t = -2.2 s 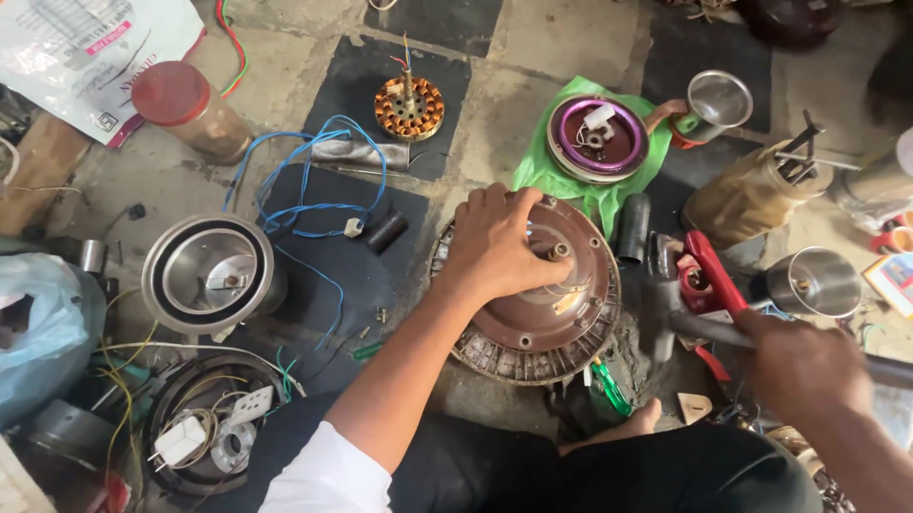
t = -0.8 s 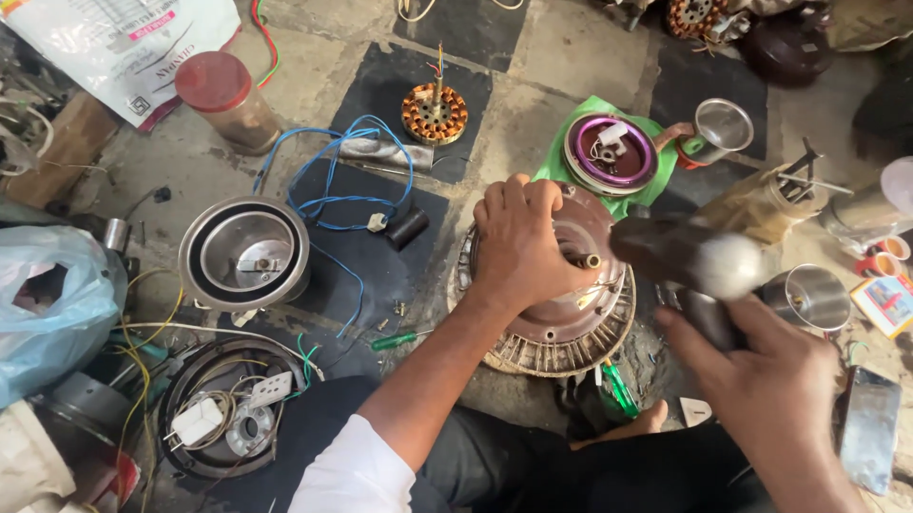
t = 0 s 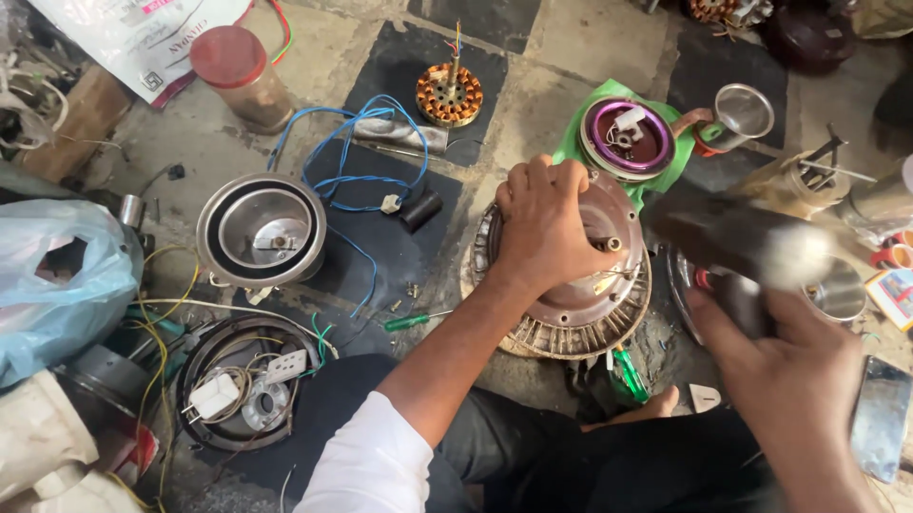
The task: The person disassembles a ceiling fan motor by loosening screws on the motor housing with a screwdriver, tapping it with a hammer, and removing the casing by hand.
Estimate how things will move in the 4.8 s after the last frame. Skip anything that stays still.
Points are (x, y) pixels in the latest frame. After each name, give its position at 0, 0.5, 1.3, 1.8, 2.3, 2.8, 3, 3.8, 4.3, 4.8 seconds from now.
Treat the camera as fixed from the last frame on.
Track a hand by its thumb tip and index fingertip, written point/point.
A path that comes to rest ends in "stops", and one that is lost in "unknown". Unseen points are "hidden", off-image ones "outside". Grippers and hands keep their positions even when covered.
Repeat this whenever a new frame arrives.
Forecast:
metal hammer: (739, 278) (748, 282) (759, 308) (733, 291) (782, 288) (778, 311) (709, 331) (675, 396) stops
brown ceiling fan motor housing: (573, 247) (574, 243) (583, 243) (578, 241) (579, 240) (567, 243) (560, 242) (550, 242) stops
left hand: (617, 252)/(584, 181) (609, 247)/(581, 176) (614, 246)/(589, 174) (610, 247)/(584, 176) (605, 241)/(585, 173) (592, 233)/(552, 176) (586, 229)/(539, 175) (570, 234)/(536, 174) (531, 219)/(524, 179) (518, 185)/(509, 171)
right hand: (698, 300)/(727, 297) (697, 300)/(722, 295) (688, 315)/(732, 320) (673, 305)/(719, 281) (704, 289)/(737, 272) (718, 294)/(739, 297) (668, 324)/(693, 301) (596, 323)/(598, 291) (632, 268)/(642, 238) (616, 296)/(608, 279)

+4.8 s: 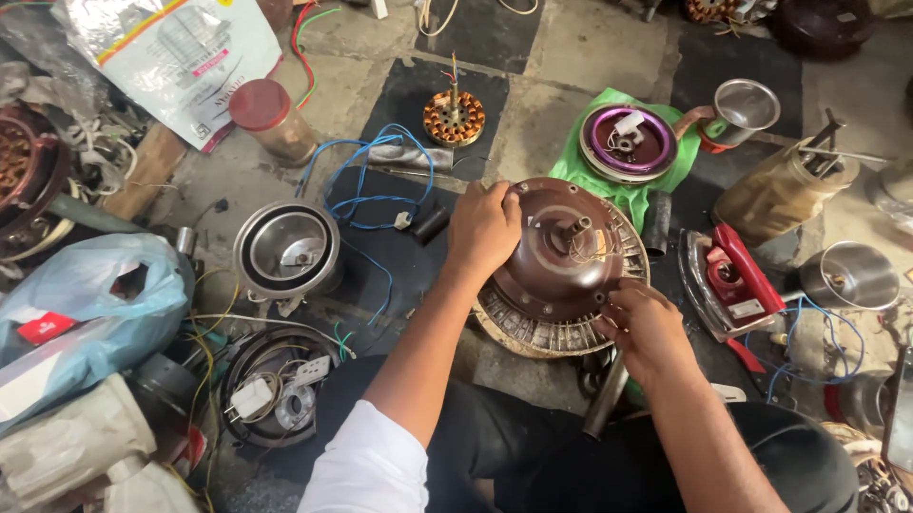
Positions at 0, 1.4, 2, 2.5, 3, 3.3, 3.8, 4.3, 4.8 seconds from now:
metal hammer: (616, 375) (616, 375) (633, 350) (649, 347) (705, 256) (641, 245) (676, 256) (716, 288) (663, 278)
brown ceiling fan motor housing: (555, 249) (562, 248) (565, 250) (562, 248) (571, 230) stops
left hand: (516, 195)/(509, 183) (549, 240)/(536, 164) (607, 238)/(566, 170) (592, 223)/(558, 187) (607, 222)/(564, 168) (613, 223)/(571, 165) (603, 229)/(565, 164) (605, 235)/(572, 172) (602, 224)/(569, 167)
right hand: (622, 296)/(616, 280) (627, 272)/(647, 234) (632, 319)/(638, 321) (644, 316)/(640, 324) (702, 289)/(726, 271) (656, 278)/(680, 268) (701, 281)/(723, 259) (713, 295)/(740, 289) (677, 301)/(707, 295)

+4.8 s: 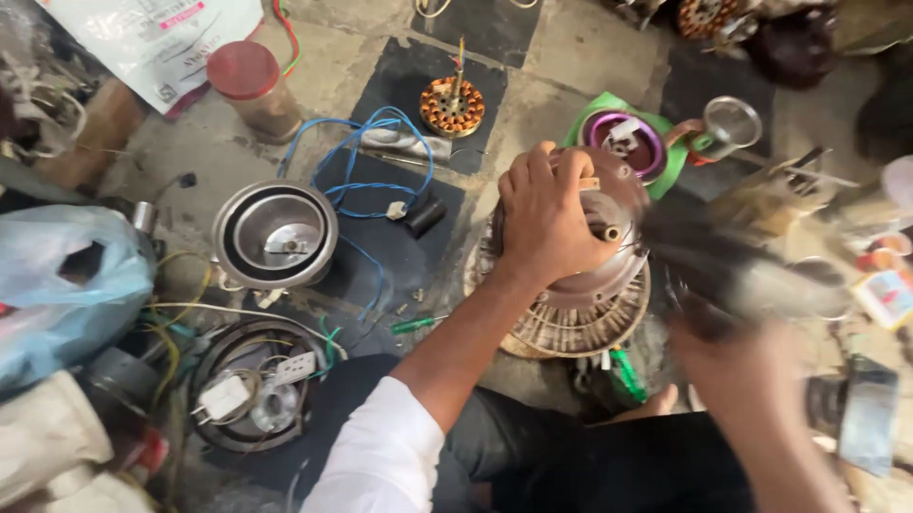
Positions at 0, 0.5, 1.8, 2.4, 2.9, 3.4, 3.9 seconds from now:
metal hammer: (720, 292) (676, 268) (733, 279) (632, 328) (615, 331) (602, 342) (612, 337)
brown ceiling fan motor housing: (575, 228) (563, 234) (571, 241) (559, 250) (555, 246) (562, 245) (564, 242)
left hand: (609, 227)/(585, 165) (599, 242)/(577, 173) (597, 237)/(567, 176) (595, 244)/(553, 202) (511, 253)/(466, 207) (549, 321)/(506, 227) (548, 314)/(494, 222)
right hand: (678, 307)/(703, 301) (677, 321)/(711, 301) (692, 317)/(713, 296) (621, 321)/(625, 316) (608, 321)/(614, 301) (582, 322)/(596, 311) (636, 289)/(643, 262)

